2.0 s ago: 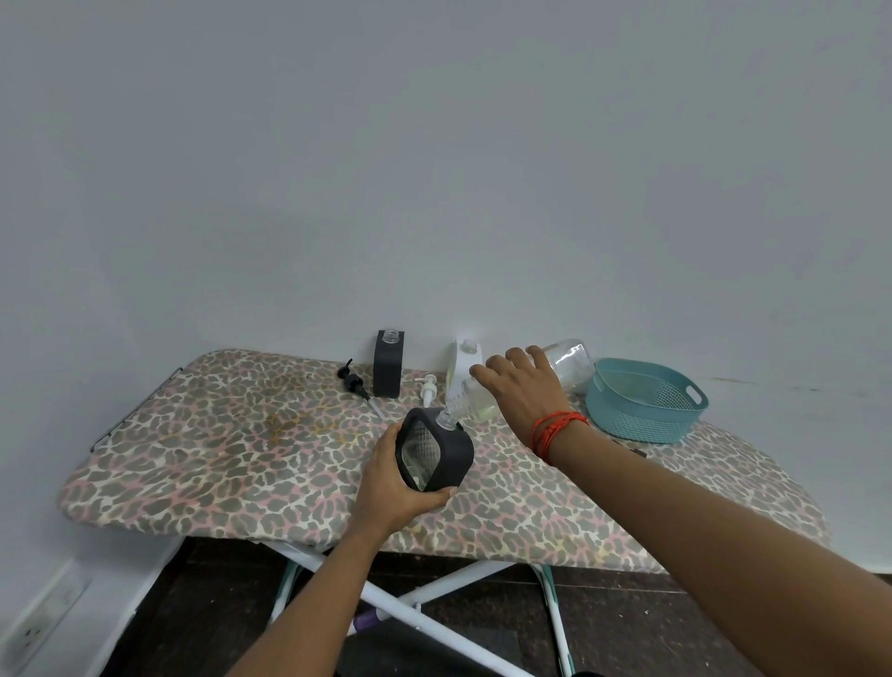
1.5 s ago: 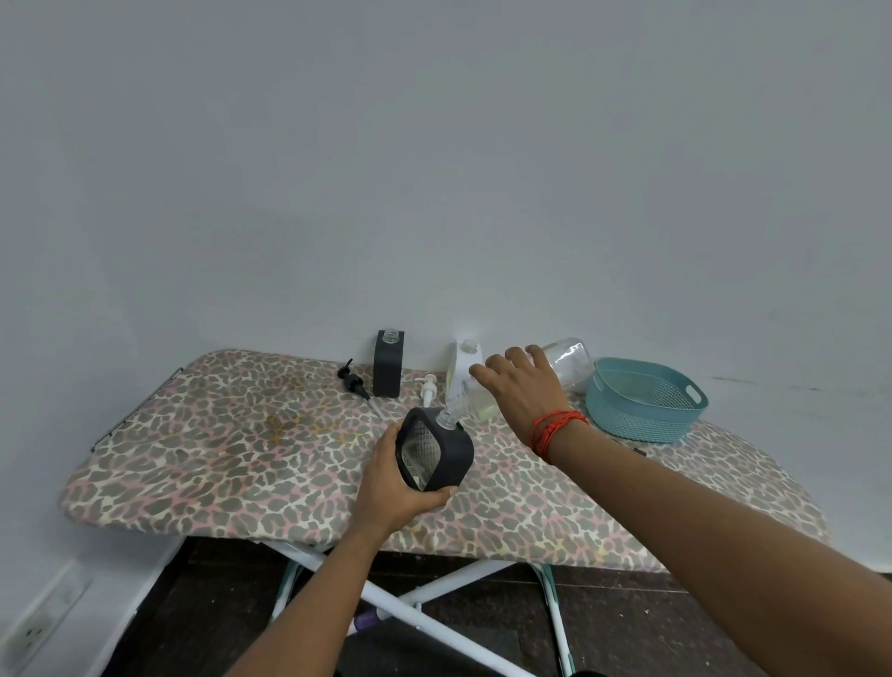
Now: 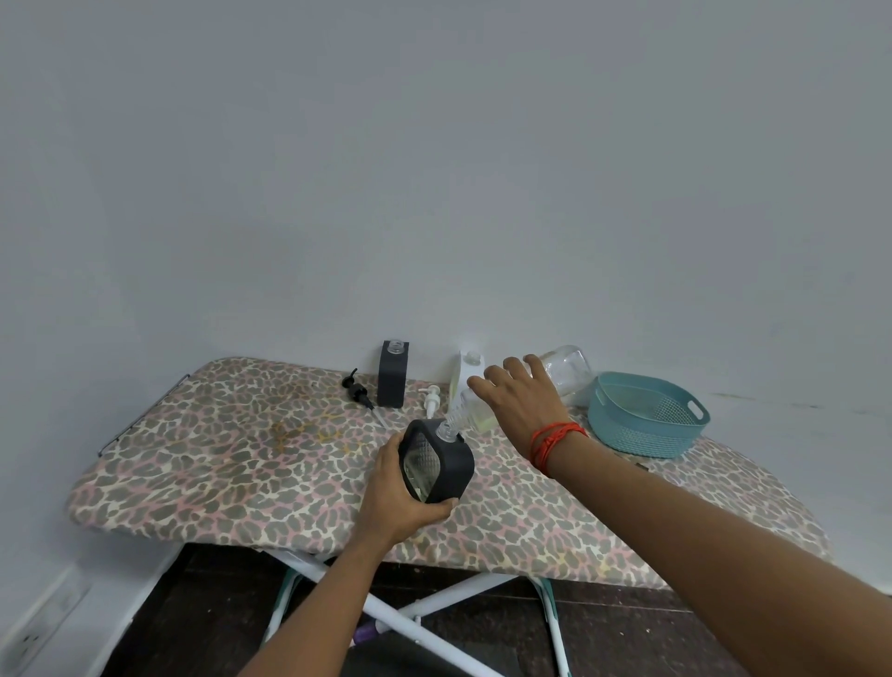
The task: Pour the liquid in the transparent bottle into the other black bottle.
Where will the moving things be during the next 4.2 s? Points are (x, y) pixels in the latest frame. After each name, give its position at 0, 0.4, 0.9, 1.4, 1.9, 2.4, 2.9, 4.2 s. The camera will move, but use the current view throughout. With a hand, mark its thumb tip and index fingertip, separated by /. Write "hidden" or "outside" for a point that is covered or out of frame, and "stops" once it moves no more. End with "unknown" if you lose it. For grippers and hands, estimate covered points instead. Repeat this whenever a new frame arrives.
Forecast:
transparent bottle labelled dish soap: (517, 392) (517, 390) (516, 389) (514, 387) (511, 382) (502, 377) (493, 371) (487, 356)
right hand: (519, 409)/(483, 389) (517, 405)/(480, 385) (515, 404)/(479, 386) (514, 404)/(481, 386) (509, 403)/(478, 386) (498, 398)/(469, 385) (488, 395)/(461, 381) (474, 374)/(447, 368)

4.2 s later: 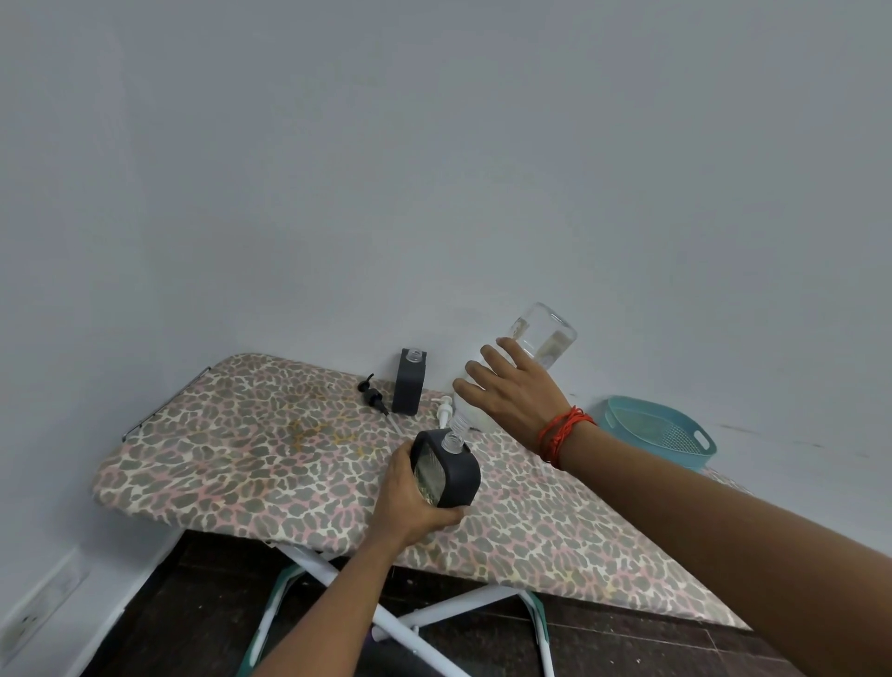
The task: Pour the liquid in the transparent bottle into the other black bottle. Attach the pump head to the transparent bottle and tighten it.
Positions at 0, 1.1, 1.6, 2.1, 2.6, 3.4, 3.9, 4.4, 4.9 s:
black square dispenser bottle: (446, 469) (446, 468) (445, 469) (445, 468) (444, 470) (487, 453) (570, 432) (568, 418) (567, 416)
transparent bottle labelled dish soap: (511, 371) (508, 369) (510, 360) (512, 370) (510, 385) (639, 486) (686, 507) stops
left hand: (468, 513)/(419, 442) (468, 513)/(420, 442) (466, 513)/(419, 444) (467, 513)/(418, 443) (469, 511)/(417, 443) (516, 498)/(465, 436) (594, 461)/(551, 411) (584, 447)/(555, 401) (586, 445)/(558, 406)
right hand: (497, 388)/(472, 379) (492, 383)/(468, 375) (492, 369)/(468, 364) (496, 383)/(472, 373) (493, 395)/(469, 390) (614, 482)/(652, 470) (663, 504)/(705, 498) (662, 507)/(701, 507) (668, 510)/(699, 506)

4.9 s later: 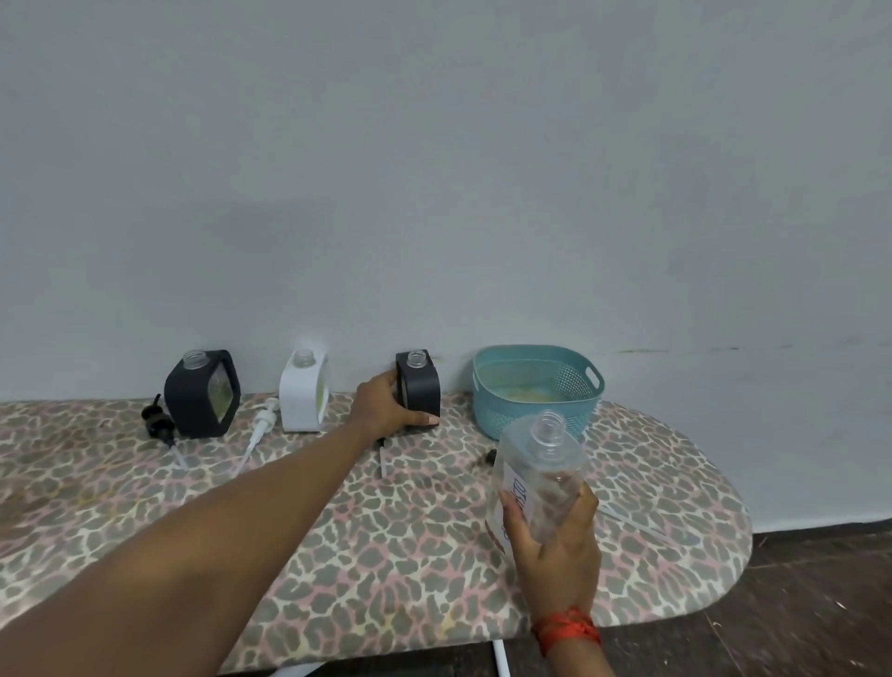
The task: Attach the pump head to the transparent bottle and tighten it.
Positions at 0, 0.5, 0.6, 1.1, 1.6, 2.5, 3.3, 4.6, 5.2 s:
transparent bottle labelled dish soap: (535, 484) (531, 478) (507, 477) (351, 480) (360, 469) (354, 465) (352, 441) (100, 414) (103, 479)
black pump head with long tube: (492, 456) (492, 456) (492, 456) (492, 456) (489, 470) (388, 135) (321, 342) hidden hidden
left hand: (440, 421)/(412, 377) (378, 496)/(361, 448) (377, 531)/(356, 467) (376, 554)/(351, 487) (378, 544)/(348, 481) (370, 545)/(335, 486) (369, 523)/(337, 450) (171, 598)/(127, 420) outside/(148, 498)
right hand: (506, 500)/(562, 477) (504, 491)/(557, 467) (480, 488)/(526, 457) (370, 478)/(390, 434) (507, 478)/(507, 461) (389, 146)/(392, 141) (311, 364)/(331, 351) unknown

